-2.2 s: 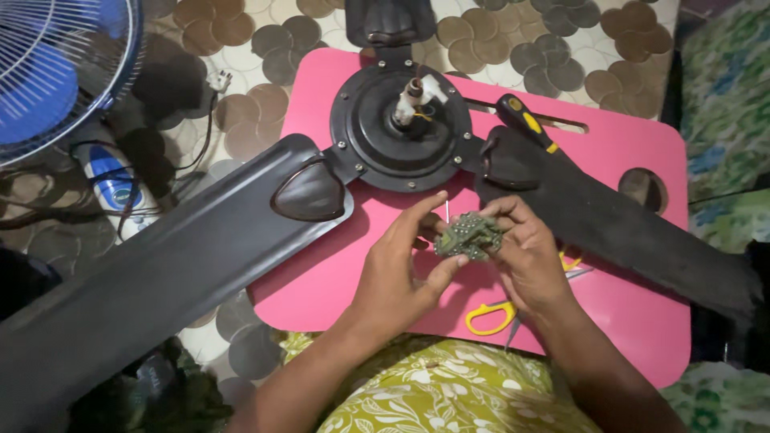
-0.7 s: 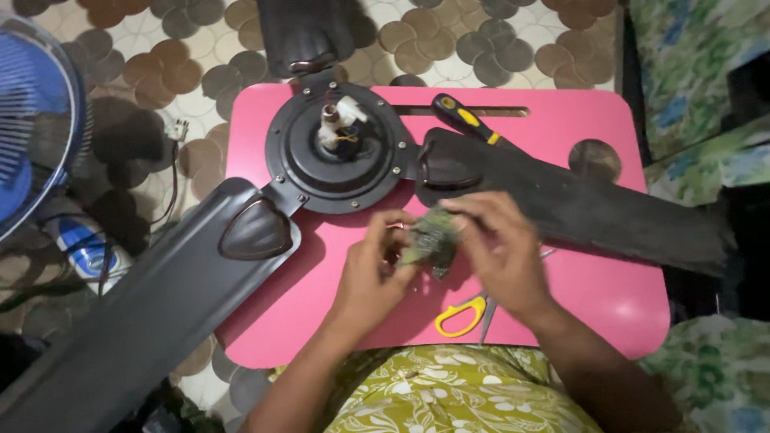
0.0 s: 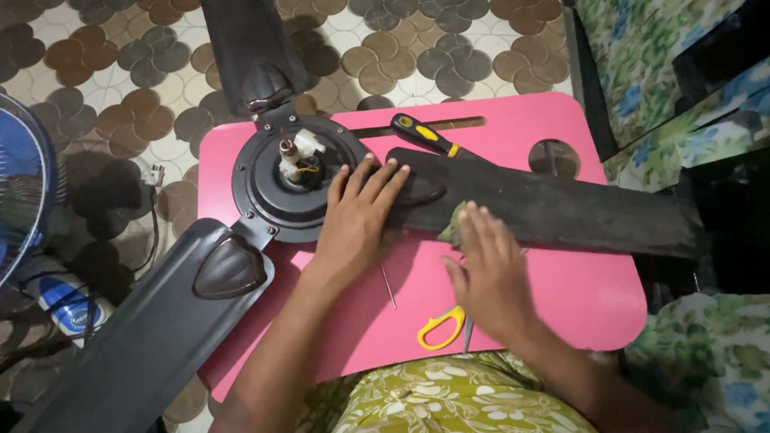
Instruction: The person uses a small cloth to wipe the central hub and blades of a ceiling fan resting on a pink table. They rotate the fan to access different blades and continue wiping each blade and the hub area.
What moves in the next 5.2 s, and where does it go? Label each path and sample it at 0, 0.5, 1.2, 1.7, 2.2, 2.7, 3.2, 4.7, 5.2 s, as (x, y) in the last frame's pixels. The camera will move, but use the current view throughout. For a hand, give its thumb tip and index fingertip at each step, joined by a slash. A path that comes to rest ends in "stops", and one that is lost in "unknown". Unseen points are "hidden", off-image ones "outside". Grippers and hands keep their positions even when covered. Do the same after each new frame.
small green patterned cloth: (455, 226) (429, 241) (454, 244) (427, 235) (432, 235) (442, 233) (457, 209) (526, 213) (574, 257)
left hand: (393, 233)/(405, 166) (388, 221)/(405, 173) (387, 219)/(404, 173) (407, 237)/(421, 181) (410, 230)/(428, 196) (409, 226)/(427, 198) (414, 230)/(425, 187) (446, 247)/(445, 211) (443, 244)/(443, 206)
right hand: (447, 259)/(467, 211) (446, 266)/(427, 227) (469, 267)/(445, 230) (445, 259)/(420, 223) (440, 260)/(436, 225) (454, 239)/(446, 226) (467, 206)/(453, 193) (538, 224)/(525, 204) (592, 277)/(573, 247)

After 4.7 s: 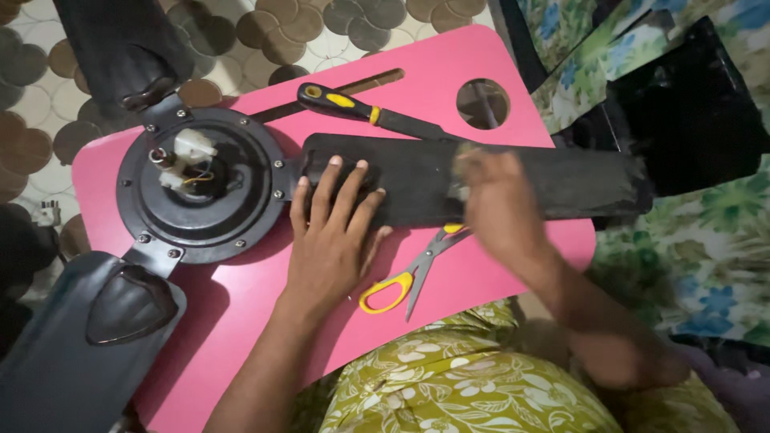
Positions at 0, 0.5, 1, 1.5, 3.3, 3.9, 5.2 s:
small green patterned cloth: (462, 174) (518, 208) (465, 200) (519, 196) (494, 169) hidden (401, 178)
left hand: (387, 231)/(376, 194) (383, 229)/(374, 189) (391, 242)/(398, 194) (412, 264)/(415, 206) (397, 245)/(400, 208) (402, 248)/(400, 209) (404, 243)/(394, 193)
right hand: (477, 182)/(459, 165) (538, 223)/(514, 198) (493, 229)/(472, 206) (537, 241)/(526, 208) (524, 178)/(510, 174) (662, 193)/(658, 187) (425, 205)/(400, 182)

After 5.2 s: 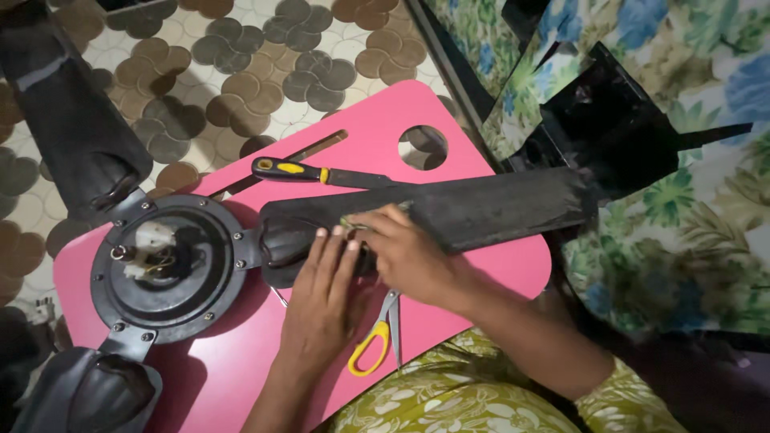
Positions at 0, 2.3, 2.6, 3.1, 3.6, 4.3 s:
small green patterned cloth: (359, 226) (384, 236) (425, 226) (461, 207) (549, 175) (390, 188)
left hand: (370, 287)/(350, 243) (357, 283)/(335, 239) (355, 283)/(340, 237) (360, 284)/(352, 240) (358, 288)/(347, 241) (366, 287)/(344, 238)
right hand: (386, 247)/(358, 230) (415, 249)/(392, 241) (425, 272)/(414, 236) (487, 237)/(461, 209) (556, 196)/(544, 182) (405, 198)/(384, 185)

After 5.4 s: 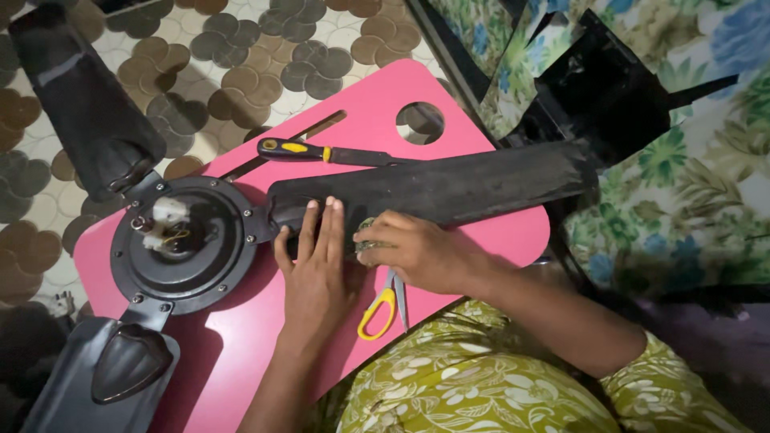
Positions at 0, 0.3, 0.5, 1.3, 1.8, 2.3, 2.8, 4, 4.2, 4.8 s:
small green patterned cloth: (367, 236) (443, 211) (524, 186) (424, 195) (375, 208) (304, 215) (308, 202) (311, 205) (229, 284) outside
black three-blade ceiling fan: (183, 244) (179, 244) (177, 248) (175, 246) (164, 249) (164, 249) (159, 242) (176, 225) (174, 231) (128, 284)
left hand: (364, 265)/(335, 205) (367, 259)/(340, 206) (369, 258)/(338, 207) (371, 258)/(337, 208) (338, 257)/(318, 225) (303, 232)/(304, 220) (192, 212)/(120, 203) (204, 269)/(128, 243) (100, 400)/(16, 407) outside
right hand: (392, 261)/(366, 257) (472, 224)/(450, 226) (546, 200)/(526, 197) (448, 179)/(435, 165) (394, 186)/(378, 176) (334, 244)/(312, 207) (314, 204)/(310, 186) (312, 212)/(305, 188) (253, 276)/(216, 270) outside

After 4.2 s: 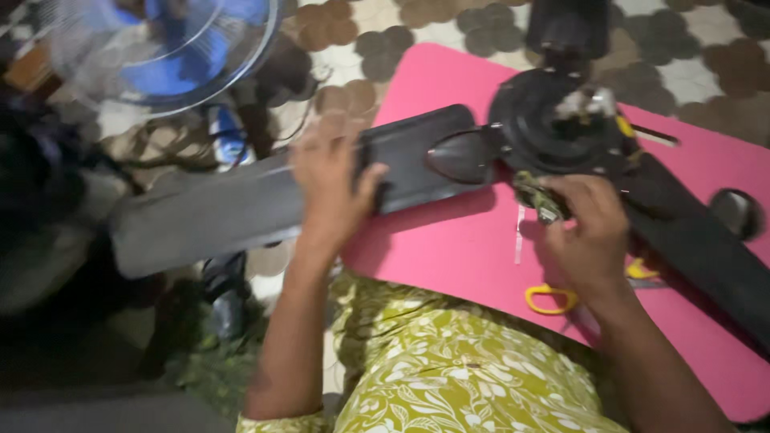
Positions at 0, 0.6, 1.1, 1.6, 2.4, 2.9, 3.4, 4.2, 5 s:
small green patterned cloth: (540, 197) (379, 204) (120, 312) (402, 100) (281, 191) (437, 145) (430, 171) (431, 160) (440, 176)
black three-blade ceiling fan: (557, 126) (484, 125) (457, 136) (487, 126) (526, 125) (535, 122) (533, 124) (536, 128) (528, 130)
left hand: (379, 172)/(353, 125) (62, 303)/(69, 270) (41, 333)/(65, 270) (293, 251)/(291, 269) (320, 251)/(309, 245) (315, 244)/(298, 236) (309, 249)/(247, 259) (252, 245)/(243, 234) (259, 243)/(256, 229)
right hand: (559, 210)/(554, 181) (392, 229)/(372, 201) (181, 300)/(127, 293) (423, 99)/(401, 84) (306, 220)/(276, 206) (461, 155)/(434, 133) (435, 217)/(416, 197) (458, 180)/(428, 147) (428, 213)/(420, 168)

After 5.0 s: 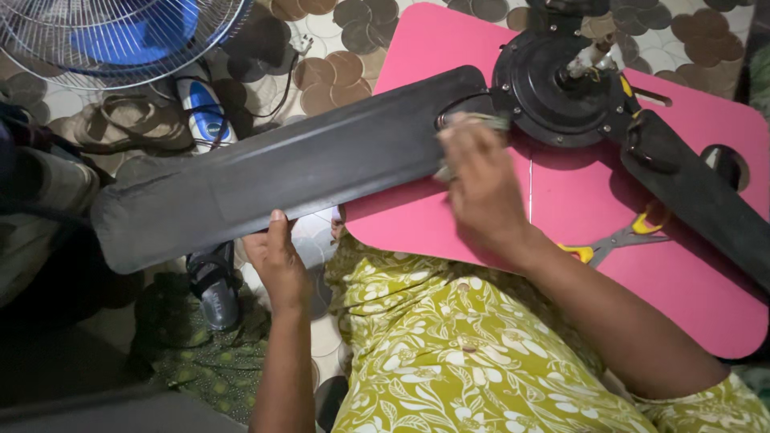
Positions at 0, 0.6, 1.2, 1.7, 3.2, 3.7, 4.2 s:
small green patterned cloth: (469, 135) (430, 123) (366, 194) (633, 58) outside (553, 5) outside
black three-blade ceiling fan: (557, 87) (564, 76) (560, 83) (591, 101) (557, 119) (555, 119) (554, 113)
left hand: (276, 212)/(270, 198) (266, 216)/(267, 219) (256, 236)/(270, 240) (509, 152)/(498, 104) (590, 111)/(571, 80) stops
right hand: (455, 176)/(449, 126) (427, 151)/(421, 124) (403, 223)/(381, 211) (687, 79)/(662, 50) (563, 6)/outside (567, 19)/(555, 4) outside

